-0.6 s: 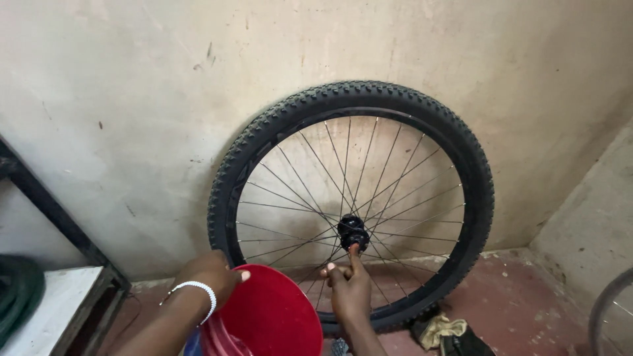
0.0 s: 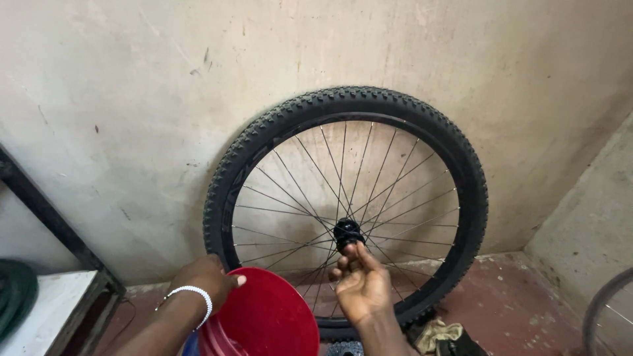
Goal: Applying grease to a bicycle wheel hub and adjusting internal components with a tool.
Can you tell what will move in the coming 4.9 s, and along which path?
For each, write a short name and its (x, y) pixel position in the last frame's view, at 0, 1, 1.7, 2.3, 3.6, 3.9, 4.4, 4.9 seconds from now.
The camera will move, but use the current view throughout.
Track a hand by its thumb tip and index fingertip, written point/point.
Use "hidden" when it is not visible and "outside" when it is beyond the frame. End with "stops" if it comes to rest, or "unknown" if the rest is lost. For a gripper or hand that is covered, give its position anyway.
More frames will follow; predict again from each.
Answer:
right hand: (364, 244)/(359, 244) (363, 276)/(362, 254) (349, 271)/(369, 246) (339, 273)/(383, 248) (353, 259)/(370, 247) (367, 260)/(369, 246) (351, 253)/(370, 244) (370, 265)/(375, 247)

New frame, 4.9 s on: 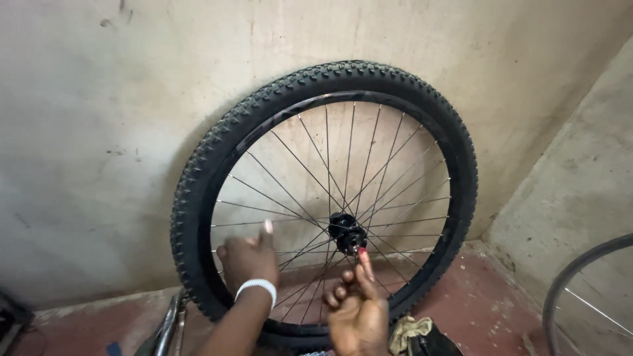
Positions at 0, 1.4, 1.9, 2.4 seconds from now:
left hand: (267, 226)/(250, 243) outside (266, 300)/(257, 286) outside/(266, 337)
right hand: (361, 272)/(362, 251) (363, 335)/(365, 329) outside outside

